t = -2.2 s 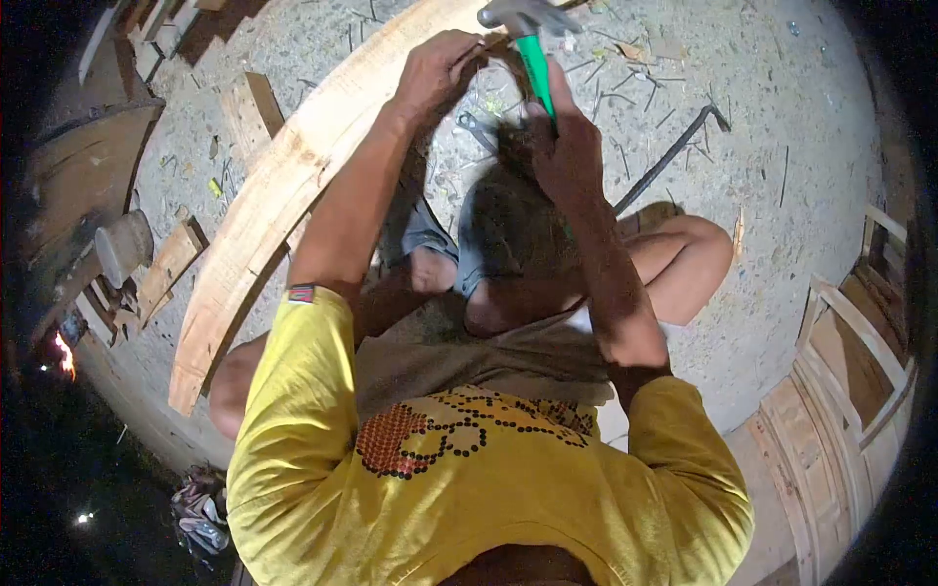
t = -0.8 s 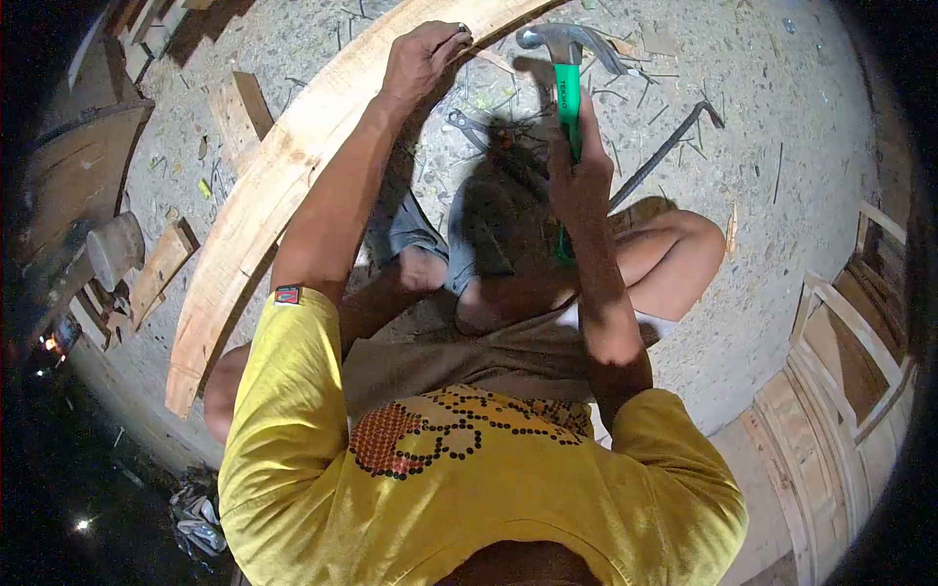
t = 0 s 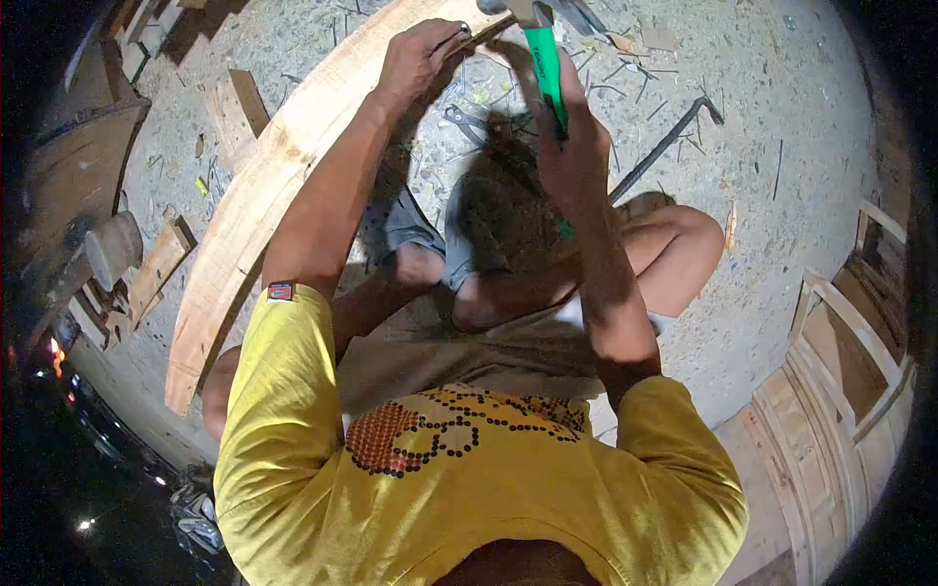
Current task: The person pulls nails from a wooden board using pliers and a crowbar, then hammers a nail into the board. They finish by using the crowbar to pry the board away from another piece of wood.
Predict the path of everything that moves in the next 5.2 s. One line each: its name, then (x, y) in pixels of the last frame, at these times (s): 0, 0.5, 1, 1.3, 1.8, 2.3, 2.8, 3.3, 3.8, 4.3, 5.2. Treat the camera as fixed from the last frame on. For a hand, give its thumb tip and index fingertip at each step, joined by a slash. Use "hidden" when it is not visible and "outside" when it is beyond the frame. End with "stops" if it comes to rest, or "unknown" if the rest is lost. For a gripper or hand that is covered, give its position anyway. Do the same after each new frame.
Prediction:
green-handled claw hammer: (550, 81) (524, 77) (514, 78) (574, 68) (587, 99) (610, 148) (566, 157) (554, 135) (571, 73) (620, 66) (507, 76)
thin metal nail: (463, 28) hidden hidden hidden hidden (245, 85) hidden hidden hidden hidden hidden
left hand: (464, 41)/(465, 31) (460, 42)/(463, 34) (470, 48)/(468, 36) (474, 36)/(473, 27) (466, 32)/(466, 24) (245, 91)/(232, 71) (451, 50)/(438, 49) (456, 48)/(441, 50) (451, 56)/(448, 53) stops
right hand: (542, 107)/(562, 59) (519, 109)/(535, 58) (522, 114)/(532, 84) (556, 96)/(588, 43) (575, 114)/(603, 67) (597, 139)/(598, 129) (551, 156)/(562, 124) (543, 143)/(559, 108) (547, 91)/(579, 47) (588, 72)/(637, 46) (516, 104)/(523, 67)

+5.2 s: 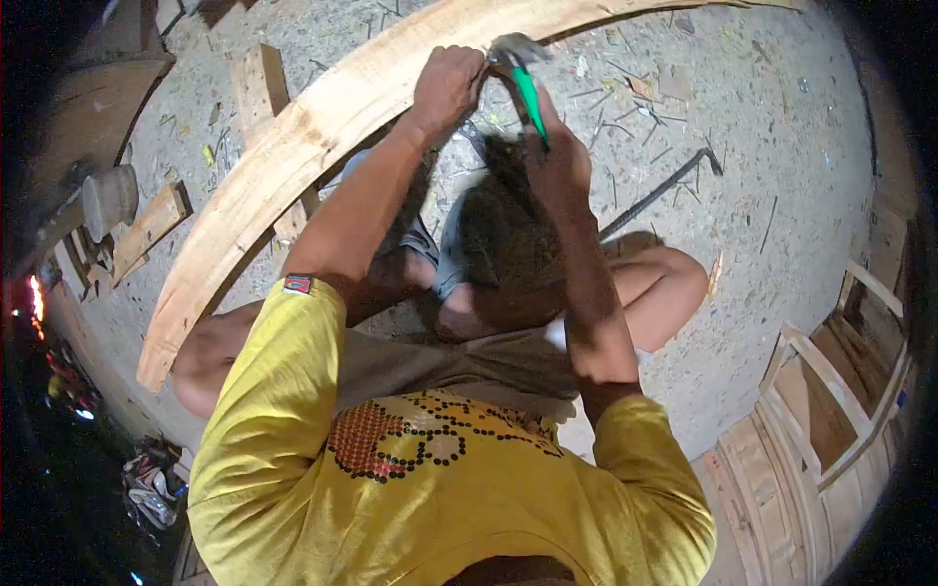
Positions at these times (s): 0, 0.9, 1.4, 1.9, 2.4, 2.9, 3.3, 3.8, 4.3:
green-handled claw hammer: (529, 103) (585, 171) stops
long curved wooden board: (352, 95) (348, 89) (344, 89) (319, 87) (308, 96) (296, 109) (299, 108) (313, 96) (324, 82)
dark metal crowbar: (655, 192) (657, 204) (647, 181) (597, 171) (362, 218) (364, 190) (305, 203) (431, 150) (561, 101)
left hand: (485, 69)/(479, 68) (231, 233)/(222, 194) (236, 240)/(210, 218) (200, 244)/(194, 225) (211, 234)/(186, 219) (213, 235)/(189, 228) (216, 231)/(188, 221) stops
right hand: (533, 131)/(546, 96) (622, 196)/(646, 208) (620, 171)/(624, 180) (582, 241)/(581, 221) (388, 277)/(398, 233) (386, 247)/(391, 216) (302, 255)/(319, 226) (433, 198)/(444, 165) (584, 137)/(562, 128)

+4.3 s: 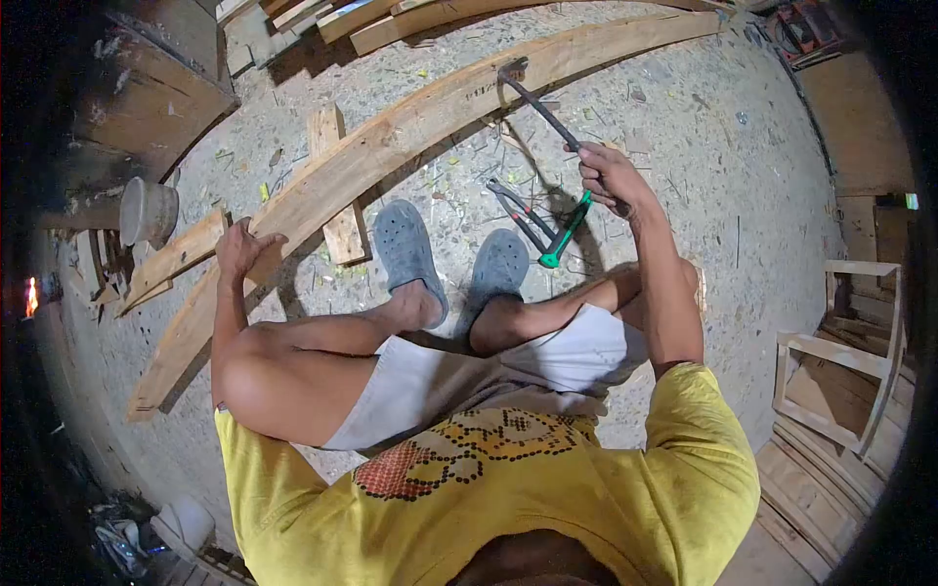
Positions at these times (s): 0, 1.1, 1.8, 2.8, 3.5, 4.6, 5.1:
green-handled claw hammer: (575, 220) (575, 220) (575, 220) (575, 220) (575, 220) (602, 200) (525, 179)
long curved wooden board: (388, 138) (405, 162) (367, 184) (392, 161) (353, 187) (362, 188) (370, 185)
dark metal crowbar: (564, 135) (616, 194) (620, 221) (596, 195) stops
left hand: (281, 239)/(249, 223) (290, 267)/(274, 245) (281, 294)/(249, 262) (345, 189)/(346, 170) (406, 151)/(413, 150) (440, 153)/(440, 158) (455, 160)/(456, 158)
right hand: (581, 151)/(567, 151) (603, 198)/(601, 200) (600, 211)/(609, 204) (537, 228)/(538, 204) (541, 237)/(538, 211) (584, 200)/(601, 201) (519, 190)/(526, 162)

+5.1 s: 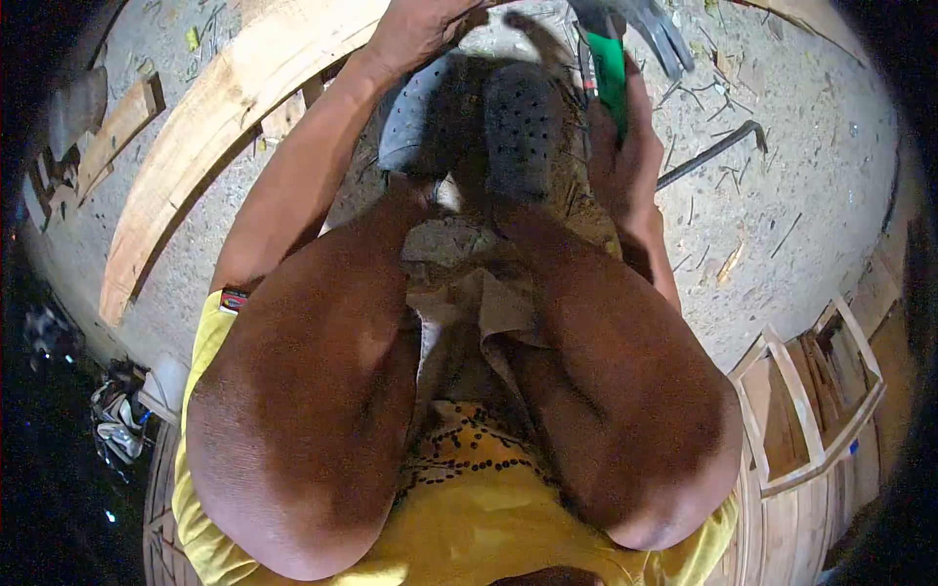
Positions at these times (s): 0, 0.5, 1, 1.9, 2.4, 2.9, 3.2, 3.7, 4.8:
green-handled claw hammer: (613, 85) (659, 109) (631, 76) (694, 137) (680, 162) stops
long curved wooden board: (308, 37) (295, 45) (293, 38) (343, 13) outside outside outside outside outside
dark metal crowbar: (696, 163) (696, 163) (696, 163) (696, 163) (697, 163) (771, 189) hidden (334, 64) (429, 20)
left hand: outside (470, 1)/outside outside (240, 149)/(205, 127) (176, 140)/(166, 102) (164, 90)/(145, 79) (169, 87)/(146, 72) (166, 81)/(144, 63) (162, 83)/(138, 68)
right hand: (595, 99)/(626, 56) (617, 117)/(633, 94) (609, 100)/(631, 54) (674, 150)/(694, 134) (686, 161)/(690, 167) (754, 178)/(770, 186) unknown

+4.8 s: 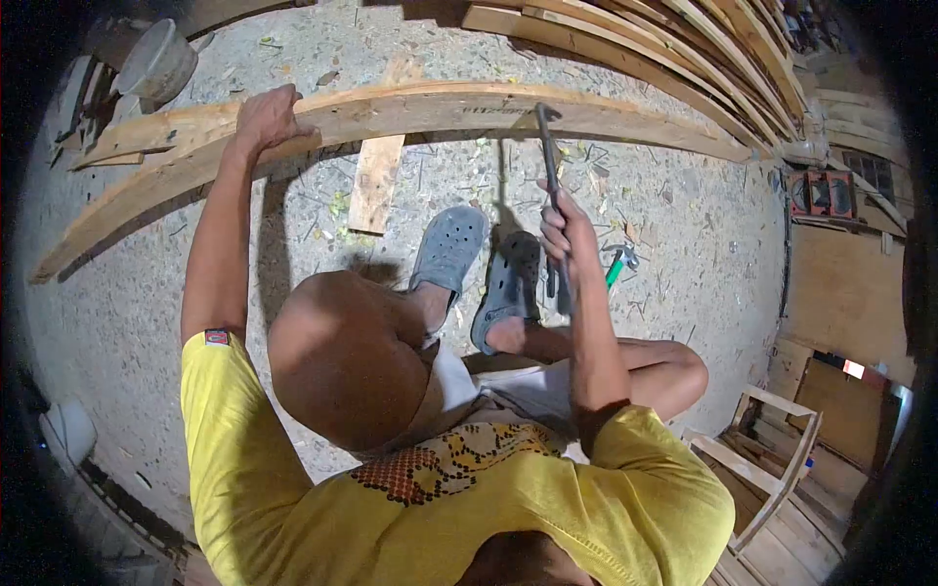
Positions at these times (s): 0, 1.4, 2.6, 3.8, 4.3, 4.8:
green-handled claw hammer: (613, 272) (613, 272) (613, 272) (611, 282) (638, 280) (629, 224)
long curved wooden board: (399, 110) (409, 108) (449, 162) (501, 158) stops
dark metal crowbar: (555, 198) (587, 176) (627, 302) (610, 288) stops
left hand: (308, 125)/(292, 94) (312, 126)/(297, 94) (310, 203)/(316, 166) (369, 125)/(350, 136) (368, 126)/(346, 139) (368, 124)/(344, 141)
right hand: (562, 189)/(541, 184) (575, 183)/(585, 199) (606, 324)/(605, 332) (601, 302)/(609, 305) (619, 285)/(625, 288) (619, 232)/(635, 220)

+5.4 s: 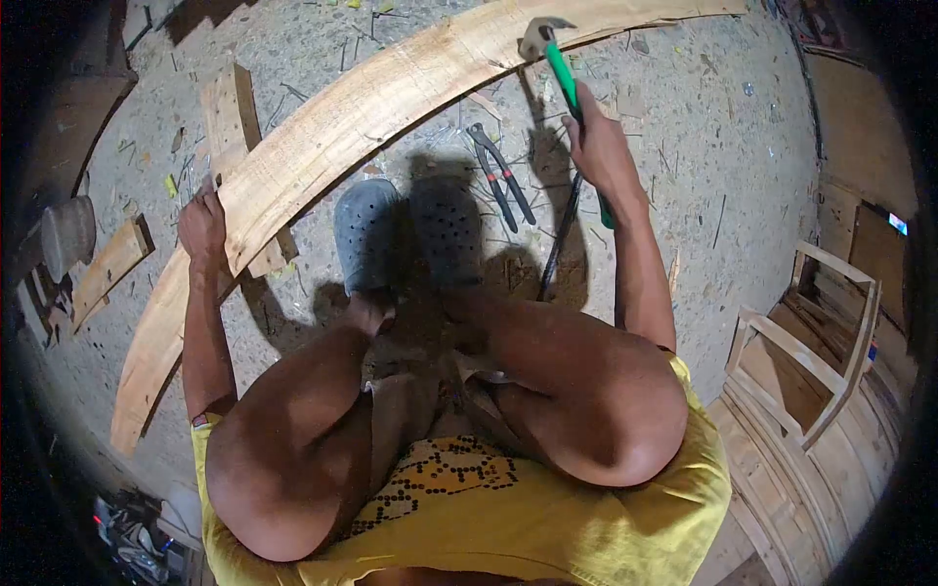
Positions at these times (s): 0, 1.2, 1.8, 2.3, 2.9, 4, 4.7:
green-handled claw hammer: (572, 103) (599, 111) (600, 152) (609, 149) (615, 143) (651, 115) (661, 116)
long curved wooden board: (374, 100) (379, 99) (434, 67) (401, 69) stops
left hand: (210, 180)/(209, 201) (210, 179)/(209, 199) (376, 48)/(373, 45) (526, 52)/(529, 55) (517, 56)/(517, 53) (522, 58)/(537, 51) (521, 63)/(530, 60)
right hand: (570, 117)/(584, 83) (583, 129)/(611, 103) (588, 175)/(607, 156) (582, 185)/(610, 154) (592, 170)/(612, 145) (613, 140)/(648, 112) (620, 141)/(660, 116)

